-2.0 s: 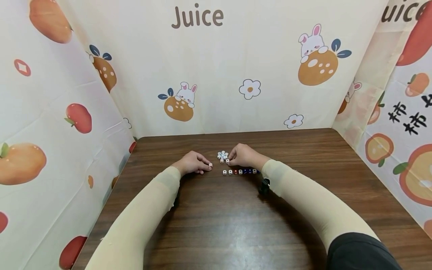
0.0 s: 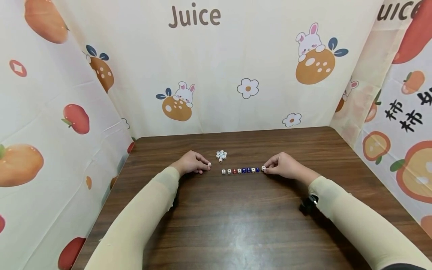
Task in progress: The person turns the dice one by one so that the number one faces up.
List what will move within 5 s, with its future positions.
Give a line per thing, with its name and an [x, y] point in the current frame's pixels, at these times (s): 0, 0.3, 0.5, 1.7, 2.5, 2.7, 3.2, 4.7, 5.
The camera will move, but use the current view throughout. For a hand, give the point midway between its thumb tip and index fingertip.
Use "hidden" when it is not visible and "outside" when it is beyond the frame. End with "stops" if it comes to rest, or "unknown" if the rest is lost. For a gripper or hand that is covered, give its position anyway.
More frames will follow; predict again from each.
white die: [220, 160] [220, 160] [220, 160] [220, 160] [220, 160] [222, 161] [225, 163] [229, 161] [231, 160]
right hand: [265, 172] [264, 173] [265, 173] [263, 163] [222, 161] [222, 162] [226, 162] [230, 164] [233, 164]

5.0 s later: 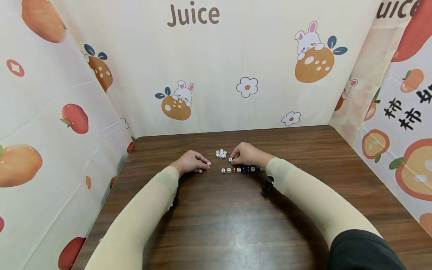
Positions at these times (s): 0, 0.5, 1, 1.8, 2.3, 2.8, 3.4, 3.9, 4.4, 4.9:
white die: [230, 159] [252, 155] [268, 162] [268, 167] [268, 167] [267, 167] [267, 167] [267, 168] [267, 168] hidden
right hand: [232, 163] [254, 158] [270, 166] [270, 172] [269, 172] [269, 172] [269, 172] [268, 160] [235, 157] [225, 156]

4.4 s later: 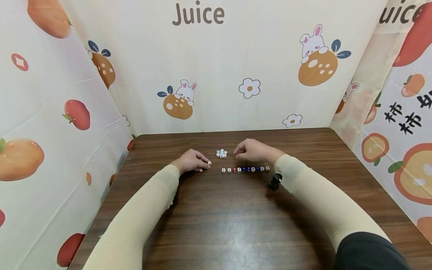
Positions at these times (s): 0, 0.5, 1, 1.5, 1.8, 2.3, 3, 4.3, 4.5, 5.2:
right hand: [236, 157] [226, 156] [226, 156] [231, 158] [234, 159] [232, 161] [231, 163] [224, 167] [224, 167] [228, 155]

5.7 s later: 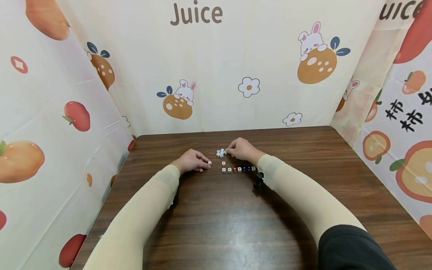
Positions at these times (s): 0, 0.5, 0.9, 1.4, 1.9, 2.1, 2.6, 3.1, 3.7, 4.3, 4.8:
white die: [225, 152] [226, 152] [227, 153] [227, 153] [227, 154] [227, 153] [227, 155] [229, 158] [229, 161] stops
right hand: [226, 153] [227, 154] [229, 154] [228, 155] [228, 157] [227, 156] [228, 158] [231, 162] [230, 165] stops

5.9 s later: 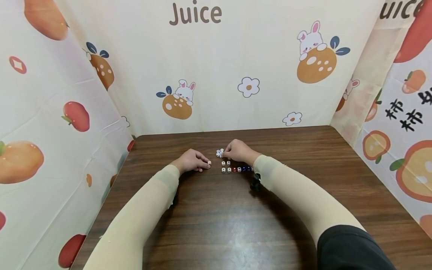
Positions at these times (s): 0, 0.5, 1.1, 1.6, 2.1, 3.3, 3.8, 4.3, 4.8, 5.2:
white die: [221, 155] [221, 155] [222, 155] [222, 155] [222, 157] [229, 153] [237, 157] [234, 161] stops
right hand: [225, 158] [224, 158] [223, 159] [223, 158] [222, 159] [229, 157] [238, 161] [236, 165] stops

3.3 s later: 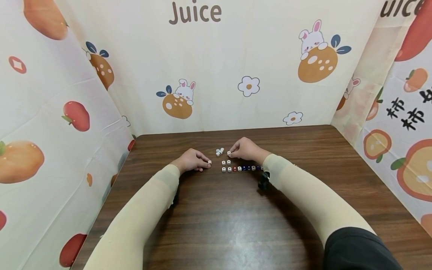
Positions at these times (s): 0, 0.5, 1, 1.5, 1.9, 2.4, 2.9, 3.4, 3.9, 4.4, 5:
white die: [229, 153] [237, 157] [235, 161] stops
right hand: [230, 157] [238, 160] [236, 165] [236, 165] [236, 165] [236, 165] [234, 155] [227, 150] stops

